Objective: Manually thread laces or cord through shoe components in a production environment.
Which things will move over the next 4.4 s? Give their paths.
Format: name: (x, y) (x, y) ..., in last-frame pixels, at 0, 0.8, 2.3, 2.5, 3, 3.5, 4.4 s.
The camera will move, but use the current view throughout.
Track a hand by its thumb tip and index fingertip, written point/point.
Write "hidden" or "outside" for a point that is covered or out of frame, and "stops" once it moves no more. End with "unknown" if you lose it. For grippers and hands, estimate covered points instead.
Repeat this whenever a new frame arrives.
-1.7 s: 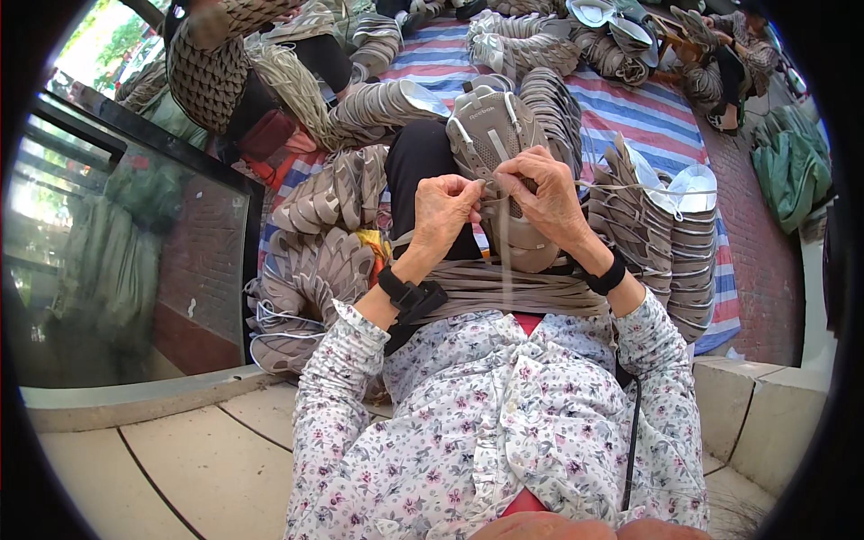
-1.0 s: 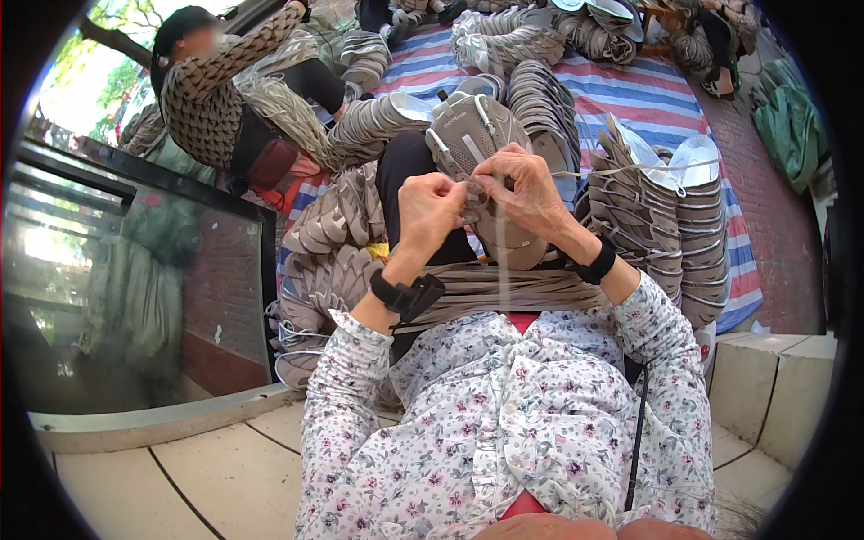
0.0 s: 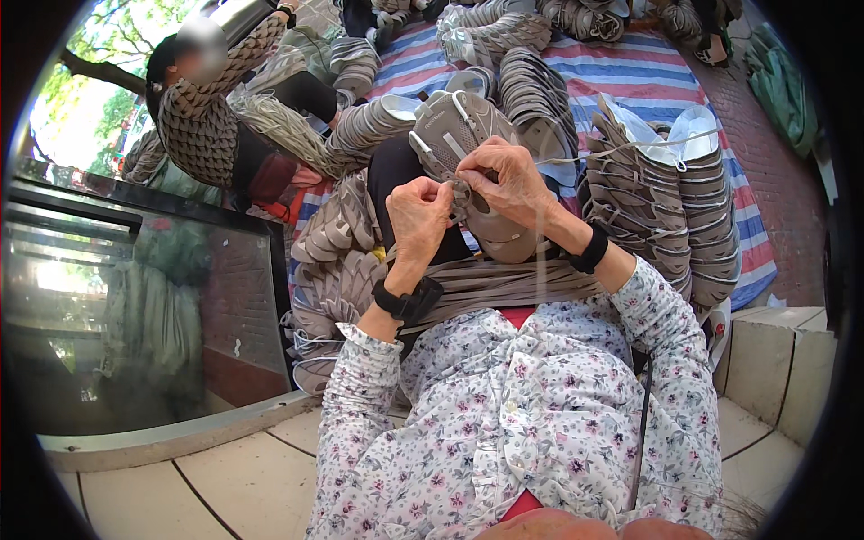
taupe mesh shoe upper: (478, 173) (482, 178) (497, 168) (502, 175) (481, 173) (468, 179) (477, 174)
flat taupe shoelace: (458, 186) (457, 155) (487, 150) (494, 154) (485, 156) (484, 167) (477, 165)
left hand: (453, 181)/(450, 196) (452, 171)/(444, 162) (489, 167)/(478, 161) (486, 172)/(480, 165) (452, 170)/(454, 165) (464, 187)/(456, 178) (459, 177)/(456, 178)
right hand: (468, 175)/(464, 170) (467, 161)/(463, 158) (487, 158)/(484, 154) (494, 157)/(494, 153) (475, 105)/(482, 105) (568, 56)/(565, 56) (474, 136)/(472, 136)

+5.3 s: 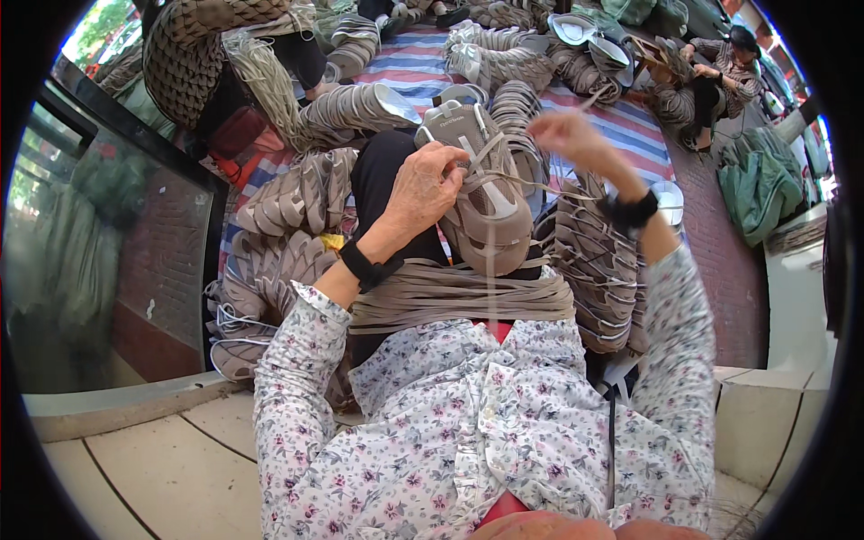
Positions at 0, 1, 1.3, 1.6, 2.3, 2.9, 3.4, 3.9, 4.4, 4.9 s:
taupe mesh shoe upper: (478, 186) (483, 184) (473, 190) (456, 193) (478, 191) (478, 188) (475, 188) (477, 188) (484, 190) (486, 188)
flat taupe shoelace: (483, 174) (504, 177) (491, 181) (478, 185) (495, 179) (490, 177) (484, 173) (478, 167) (488, 165) (488, 165)
left hand: (460, 168)/(468, 154) (484, 170)/(485, 144) (476, 166)/(477, 156) (459, 169)/(463, 164) (485, 180)/(487, 161) (479, 181)/(483, 161) (476, 179)/(481, 163) (470, 179)/(474, 163) (478, 171)/(483, 159) (479, 171)/(483, 162)
right hand: (543, 140)/(537, 131) (733, 267)/(730, 258) (766, 294)/(764, 285) (727, 254)/(724, 244) (508, 180)/(506, 184) (495, 184)/(501, 184) (489, 180)/(488, 182) (487, 171)/(486, 167) (498, 170)/(501, 157) (500, 162)/(498, 156)

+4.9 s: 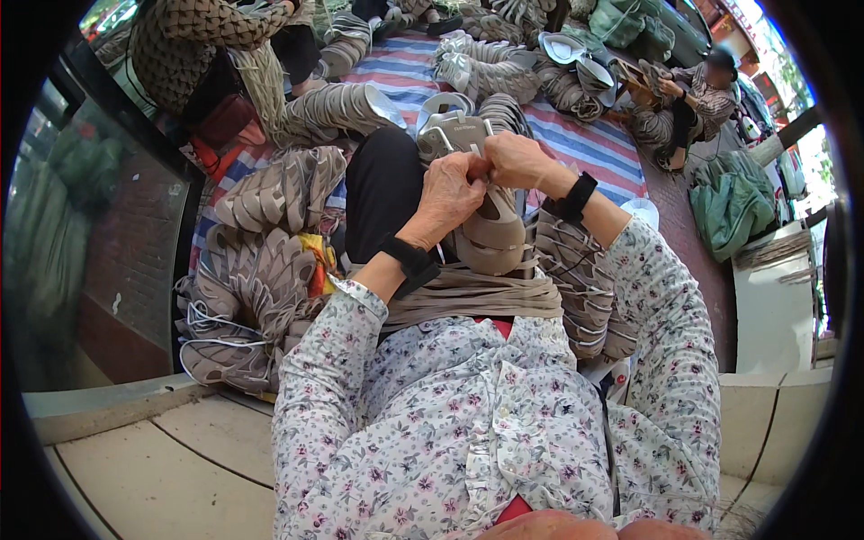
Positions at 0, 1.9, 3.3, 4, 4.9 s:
flat taupe shoelace: (487, 170) (486, 173) (452, 176) (468, 172) (468, 172)
left hand: (481, 175)/(485, 167) (475, 160)/(482, 170) (96, 253)/(97, 245) (434, 180)/(434, 176) (435, 169)/(436, 183)
right hand: (498, 169)/(496, 163) (498, 175)/(503, 181) (508, 169)/(501, 164) (504, 182)/(500, 173) (508, 176)/(504, 173)

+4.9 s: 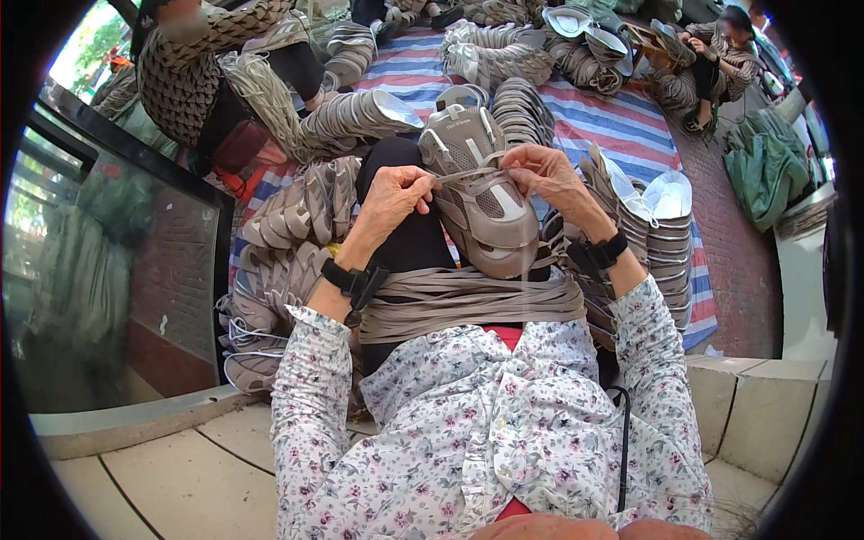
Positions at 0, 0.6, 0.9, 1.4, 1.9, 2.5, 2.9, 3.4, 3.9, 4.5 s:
left hand: (433, 176)/(437, 190) (432, 172)/(438, 185) (432, 175)/(435, 189) (432, 173)/(437, 184) (432, 173)/(438, 185) (431, 174)/(437, 186) (408, 191)/(410, 204) (405, 189)/(399, 216) (374, 202)/(377, 225) (231, 189)/(236, 196)
right hand: (511, 172)/(506, 169) (499, 171)/(498, 168) (494, 179)/(496, 178) (497, 178)/(499, 171) (496, 175)/(498, 171) (500, 171)/(501, 164) (505, 170)/(504, 162) (499, 158)/(500, 153) (505, 159)/(507, 153) (517, 159)/(516, 164)

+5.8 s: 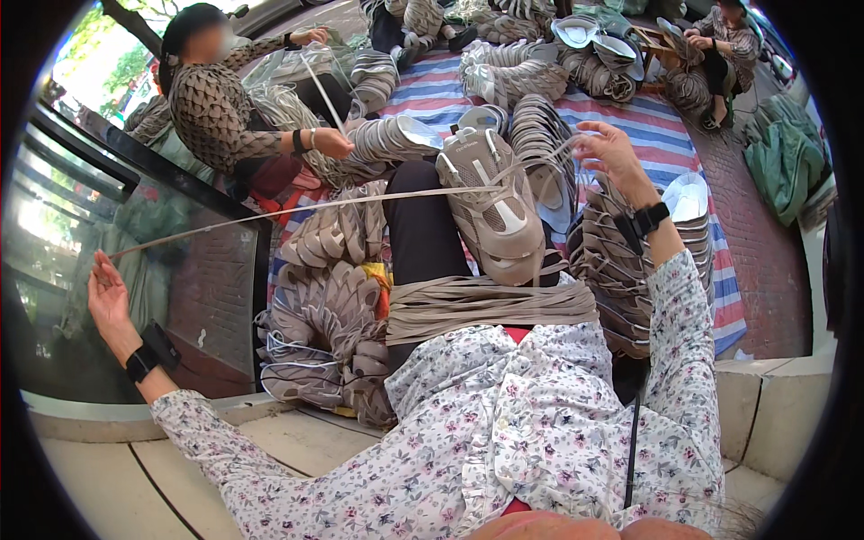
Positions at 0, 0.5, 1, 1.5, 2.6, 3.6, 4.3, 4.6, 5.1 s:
flat taupe shoelace: (475, 189) (460, 175) (451, 187) (454, 190) (487, 186) (484, 195) (486, 194) (487, 194) (477, 200)
left hand: (91, 271)/(94, 259) (57, 232)/(63, 218) (95, 256)/(100, 245) (113, 282)/(117, 273) (415, 173)/(422, 174) (456, 197)/(456, 205) (459, 190)/(454, 198) (460, 188)/(457, 198) (459, 197)/(457, 207)
right hand: (582, 138)/(577, 131) (494, 196)/(496, 194) (485, 194)/(485, 189) (481, 193)/(479, 193) (815, 229)/(811, 218) (625, 170)/(615, 170) (511, 177)/(508, 175) (509, 179)/(505, 174) (478, 184)/(470, 178)

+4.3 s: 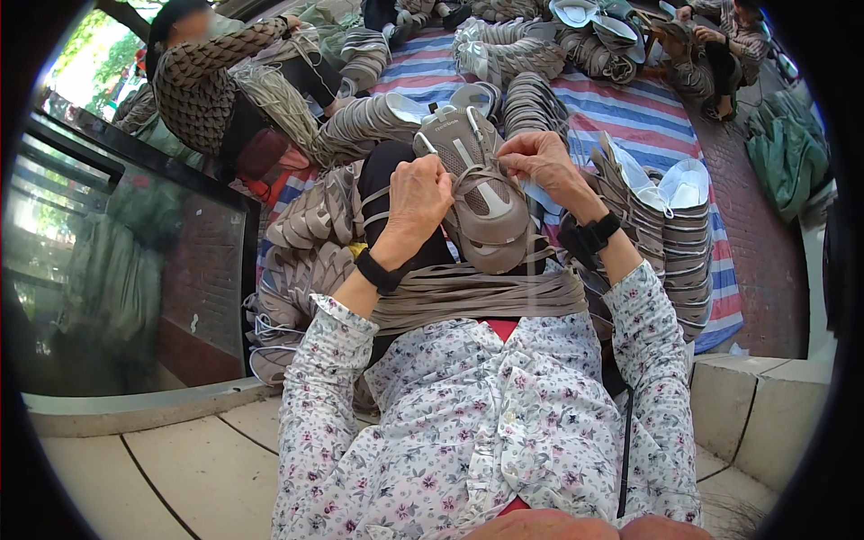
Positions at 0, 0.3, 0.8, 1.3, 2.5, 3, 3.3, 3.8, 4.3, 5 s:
taupe mesh shoe upper: (477, 188) (477, 188) (478, 192) (485, 192) (484, 187) (485, 184) (486, 185) (486, 185) (496, 183) (485, 185)
flat taupe shoelace: (475, 175) (476, 176) (465, 182) (470, 188) (489, 166) (487, 168) (487, 170) (489, 166) (502, 167) (504, 162)
left hand: (445, 171)/(440, 180) (447, 169)/(443, 179) (446, 178)/(443, 189) (451, 181)/(449, 191) (474, 185)/(469, 172) (470, 180)/(466, 175) (465, 173)/(460, 168) (462, 173)/(456, 176) (455, 184)/(454, 184) (484, 166)/(494, 156)
right hand: (502, 158)/(499, 156) (499, 160)/(496, 154) (466, 164)/(458, 158) (466, 180)/(461, 177) (534, 130)/(524, 119) (501, 151)/(502, 146) (490, 155)/(488, 150) (517, 115)/(507, 107) (704, 21)/(701, 12) (554, 129)/(548, 125)

